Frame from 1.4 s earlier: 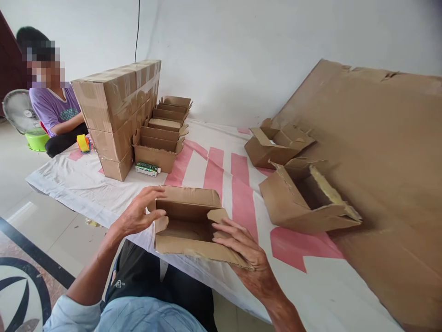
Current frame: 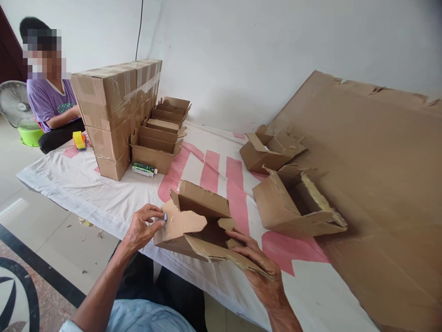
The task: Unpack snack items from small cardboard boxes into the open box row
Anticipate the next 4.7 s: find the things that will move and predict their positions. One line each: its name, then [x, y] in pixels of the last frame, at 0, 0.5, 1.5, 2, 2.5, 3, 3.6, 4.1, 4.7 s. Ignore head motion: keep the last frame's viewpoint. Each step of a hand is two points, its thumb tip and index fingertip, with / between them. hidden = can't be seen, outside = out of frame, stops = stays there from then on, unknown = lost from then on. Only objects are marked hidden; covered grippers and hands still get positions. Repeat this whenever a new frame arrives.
left hand: [165, 221]/[166, 219] [165, 219]/[166, 223] [89, 144]/[88, 148] [89, 139]/[87, 143] [91, 143]/[88, 142] [96, 142]/[92, 141] [158, 220]/[165, 212] [163, 231]/[169, 220] [161, 232]/[168, 224]

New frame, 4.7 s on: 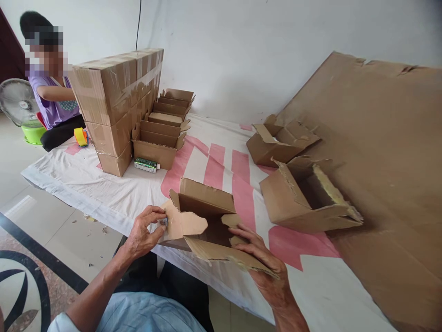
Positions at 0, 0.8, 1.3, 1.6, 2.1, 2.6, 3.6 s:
empty open cardboard box: [204, 227] [201, 226] [180, 226] [180, 222] [175, 224] [180, 221] [168, 206]
left hand: [163, 227]/[171, 219] [153, 215]/[156, 212] [151, 221]/[156, 220] [153, 226]/[152, 222] [158, 244]/[152, 233] [152, 235]/[150, 234] [140, 220]/[139, 218]
right hand: [237, 253]/[230, 251] [230, 256]/[222, 249] [207, 255]/[200, 241] [239, 238]/[234, 224] [204, 228]/[200, 211] [233, 222]/[231, 223] [185, 234]/[194, 197]

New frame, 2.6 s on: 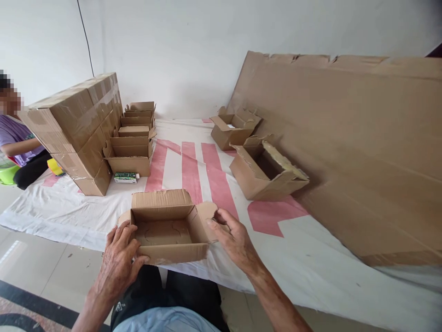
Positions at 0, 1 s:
empty open cardboard box: [164, 230] [151, 218]
left hand: [142, 252]/[139, 251] [127, 240]/[126, 238]
right hand: [208, 217]/[209, 218] [174, 241]/[174, 202]

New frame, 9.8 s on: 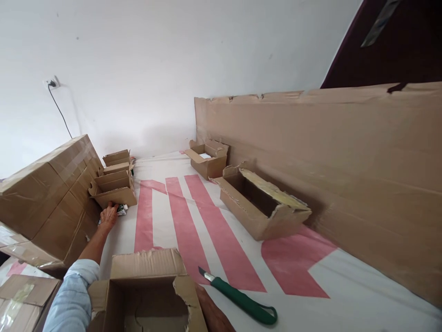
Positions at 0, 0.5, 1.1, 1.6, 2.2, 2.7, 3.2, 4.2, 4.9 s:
empty open cardboard box: hidden [150, 307] [122, 244] [111, 214] [109, 218] [110, 223] stops
green utility knife: [240, 298] [240, 298] [240, 298] [240, 298] [240, 298] [225, 295] [230, 296] [235, 295] [236, 296]
small taped cardboard box with yellow snack: [24, 302] [24, 302] [24, 302] [24, 302] [24, 302] [24, 302] [24, 302] outside outside
green and white snack pack: [120, 210] [112, 219] hidden hidden hidden hidden hidden hidden hidden
left hand: [116, 214]/[119, 208] [120, 261]/[124, 244] [115, 263]/[118, 265] [103, 223]/[107, 222] [112, 241]/[120, 230] outside outside outside outside

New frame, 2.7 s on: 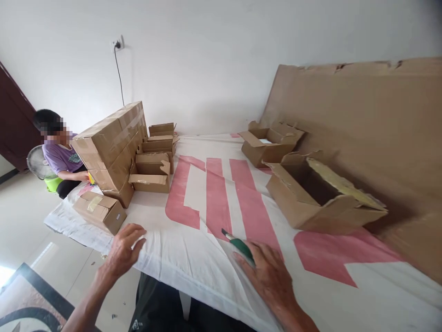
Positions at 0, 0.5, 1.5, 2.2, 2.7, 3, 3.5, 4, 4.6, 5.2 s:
green utility knife: [240, 246] [244, 249] [250, 250] [250, 250] [237, 241] [210, 230] [212, 238] [216, 245] [195, 237] [190, 234]
small taped cardboard box with yellow snack: [100, 211] [100, 211] [164, 232] [166, 234] [166, 235] [167, 236] [168, 238] [168, 239] [169, 243] [168, 244]
left hand: [142, 238]/[149, 235] [84, 202]/[79, 199] [135, 232]/[134, 227] [136, 231]/[134, 231] [137, 230]/[135, 228] [138, 230]/[136, 230] [142, 235]/[144, 231] [144, 240]/[147, 236] [145, 248]/[148, 241] [146, 249]/[149, 242]
right hand: [236, 252]/[238, 242] [248, 256]/[247, 250] [249, 255]/[250, 251] [249, 258]/[251, 254] [236, 248]/[237, 248] [204, 237]/[208, 236] [203, 242]/[209, 240] [204, 247]/[211, 243] [197, 239]/[189, 237] [194, 236]/[188, 237]

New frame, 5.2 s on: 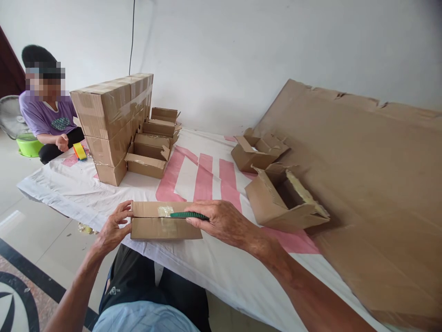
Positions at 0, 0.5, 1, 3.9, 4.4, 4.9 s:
green utility knife: [186, 215] [176, 203] [200, 203] [243, 236] stops
left hand: [138, 224]/[140, 218] [138, 217]/[141, 211] [139, 214]/[142, 209] [142, 230]/[139, 197] [145, 233]/[143, 194] [146, 227]/[143, 190]
right hand: [190, 216]/[183, 218] [180, 203]/[186, 208] [206, 202]/[209, 209] unknown

